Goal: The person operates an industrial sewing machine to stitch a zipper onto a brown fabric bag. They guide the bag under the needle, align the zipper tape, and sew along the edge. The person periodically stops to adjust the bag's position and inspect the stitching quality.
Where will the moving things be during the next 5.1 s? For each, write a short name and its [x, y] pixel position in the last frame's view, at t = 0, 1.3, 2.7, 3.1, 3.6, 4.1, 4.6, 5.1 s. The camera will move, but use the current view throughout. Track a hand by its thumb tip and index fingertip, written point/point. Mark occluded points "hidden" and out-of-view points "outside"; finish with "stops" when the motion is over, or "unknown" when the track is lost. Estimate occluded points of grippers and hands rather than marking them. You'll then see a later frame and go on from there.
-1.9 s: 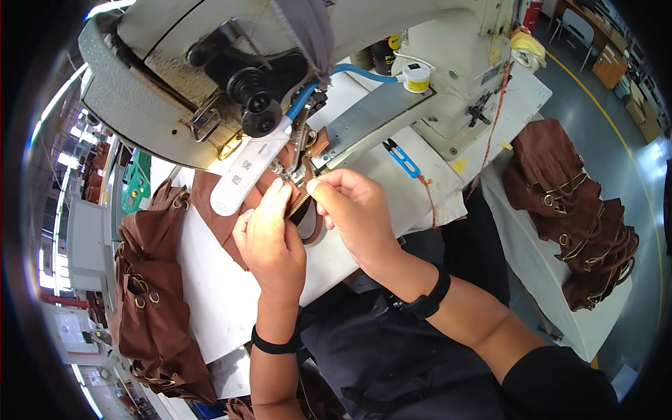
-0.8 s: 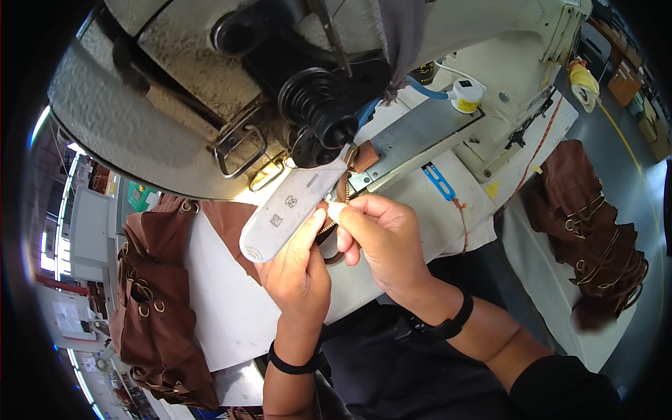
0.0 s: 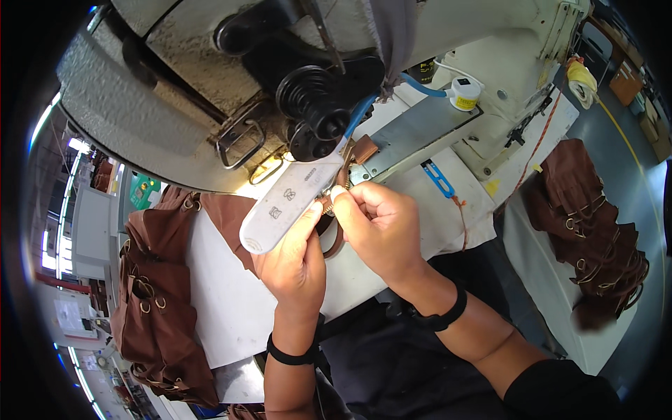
brown zippered handbag: [242, 218] [245, 215] [239, 215] [284, 204] [272, 203] [249, 194] [243, 197] [247, 200]
left hand: [308, 221]/[315, 210] [314, 218]/[311, 209] [307, 211]/[309, 201] [304, 222]/[299, 189] [289, 219]/[307, 195] [310, 229]/[309, 209] [306, 231]/[304, 211] [299, 228]/[312, 201]
right hand: [335, 194]/[347, 218] [334, 179]/[337, 181] [333, 176]/[338, 182] [331, 171]/[332, 176] [409, 147]/[399, 137] unknown

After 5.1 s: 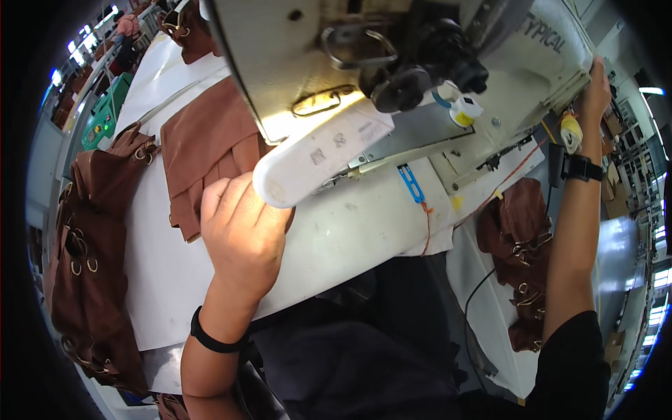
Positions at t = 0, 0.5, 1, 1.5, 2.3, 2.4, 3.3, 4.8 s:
brown zippered handbag: [220, 155] [214, 156] [213, 159] [217, 153] [211, 135] [205, 145] [250, 280] [280, 294]
left hand: [270, 201]/[295, 173] [266, 195]/[289, 172] [276, 206]/[285, 189] [279, 202]/[291, 179] [292, 178]/[298, 159] [277, 151]/[281, 133] [276, 190]/[272, 186] [276, 170]/[279, 170]
right hand: [598, 60]/[583, 58] [596, 66]/[576, 66] [601, 69]/[582, 64] [592, 78]/[572, 71] [612, 94]/[608, 84] [609, 143]/[597, 127] [327, 150]/[317, 161] [317, 225]/[307, 206]

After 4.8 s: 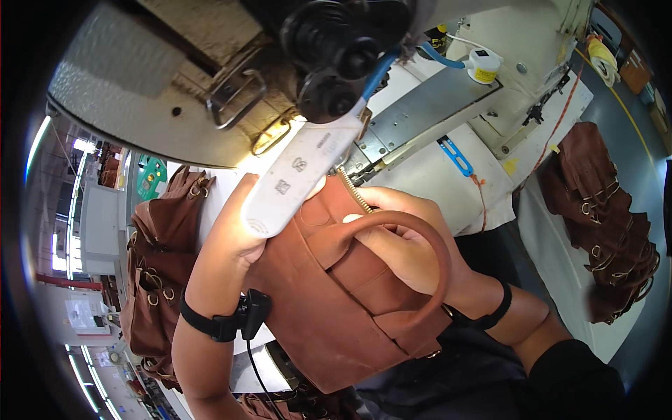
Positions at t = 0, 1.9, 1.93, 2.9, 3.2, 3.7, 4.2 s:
brown zippered handbag: [331, 294] [334, 268] [338, 265] [324, 280] [328, 274] [329, 278] [334, 281]
left hand: [309, 180]/[315, 178] [308, 128]/[313, 114] [312, 126]/[313, 113] [386, 313]/[398, 318] [388, 313]/[399, 317] [392, 315]/[400, 317] [385, 326]/[393, 320]
right hand: [352, 226]/[344, 207] [426, 274]/[421, 279] [426, 276]/[423, 281] [401, 293]/[410, 316] [404, 302]/[414, 313] [400, 299]/[411, 312] [396, 304]/[403, 319]

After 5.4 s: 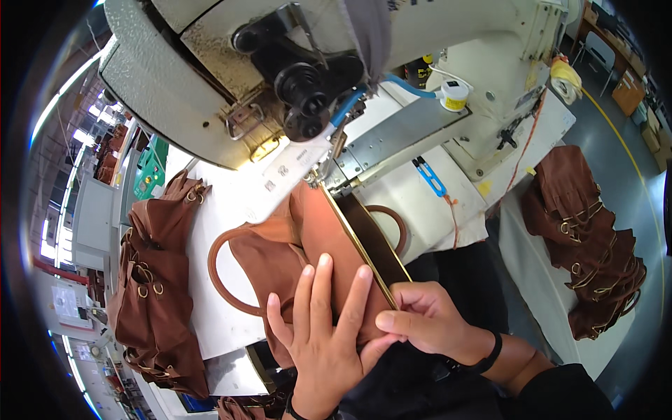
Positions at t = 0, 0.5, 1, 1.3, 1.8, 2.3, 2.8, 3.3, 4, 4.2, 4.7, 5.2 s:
brown zippered handbag: [307, 257] [288, 244] [288, 242] [286, 237] [281, 235] [266, 206] [277, 198] [276, 199] [262, 228] [258, 228] [253, 222] [249, 214]
left hand: [400, 329]/[357, 275] [388, 305]/[343, 249] [374, 286]/[314, 222] [371, 279]/[314, 215] [370, 277]/[327, 218] [351, 244]/[323, 212] [355, 230]/[325, 196] [350, 229]/[323, 196] [325, 232]/[321, 219] [325, 234]/[323, 223] [312, 220]/[314, 209] [306, 205]/[306, 196]
right hand: [380, 316]/[400, 328] [368, 291]/[387, 303] [353, 269]/[370, 282] [350, 257]/[367, 271] [350, 256]/[371, 270] [340, 220]/[348, 233] [361, 200]/[359, 208] [358, 210]/[353, 217] [336, 217]/[333, 235] [336, 220]/[333, 238] [333, 200]/[327, 221] [340, 189]/[330, 200]

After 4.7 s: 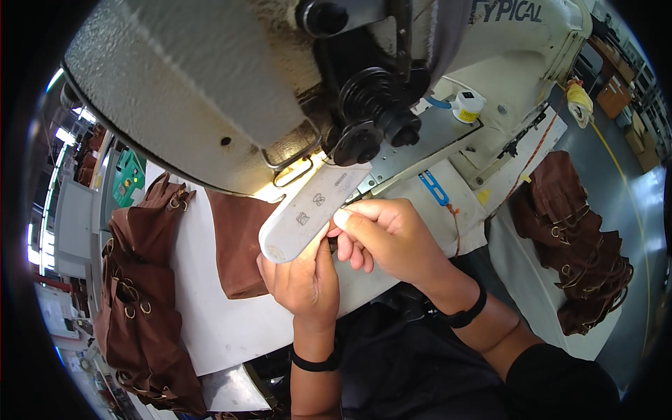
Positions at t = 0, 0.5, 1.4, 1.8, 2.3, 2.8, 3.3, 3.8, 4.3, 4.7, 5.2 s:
brown zippered handbag: [252, 239] [246, 231] [243, 228] [241, 227] [247, 221] [239, 207] [234, 212] [240, 225] [241, 224] [239, 219] [241, 214]
sewing machine handwheel: hidden hidden hidden hidden hidden outside outside [581, 12] [581, 12] [581, 16] [576, 9]
left hand: [316, 235]/[320, 225] [308, 218]/[309, 209] [301, 212]/[300, 204] [302, 207]/[301, 200] [311, 206]/[309, 196] [309, 215]/[304, 201] [301, 218]/[299, 204] [306, 205]/[305, 200] [309, 208]/[309, 202] [305, 210]/[305, 204] [315, 211]/[311, 206]
right hand: [341, 215]/[334, 236] [349, 203]/[336, 214] [339, 181]/[332, 188] [338, 181]/[332, 188] [444, 170]/[424, 137] outside unknown

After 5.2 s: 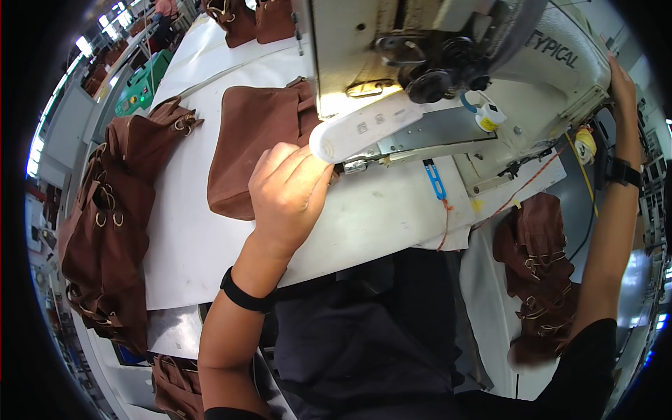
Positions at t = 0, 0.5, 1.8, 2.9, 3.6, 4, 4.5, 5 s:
brown zippered handbag: [257, 142] [278, 151] [309, 259] [312, 261] [314, 254] [302, 252] stops
left hand: [328, 161]/[329, 153] [294, 123]/[303, 112] [243, 190]/[260, 204] [254, 271]/[256, 271] [272, 292]/[276, 284] [230, 216]/[238, 221] [252, 196]/[258, 201] [265, 191]/[254, 209]
right hand: [610, 54]/[603, 61] [613, 144]/[606, 132] [366, 192]/[344, 177] [364, 196]/[355, 179] [367, 191]/[355, 176] [366, 190]/[350, 174] stops

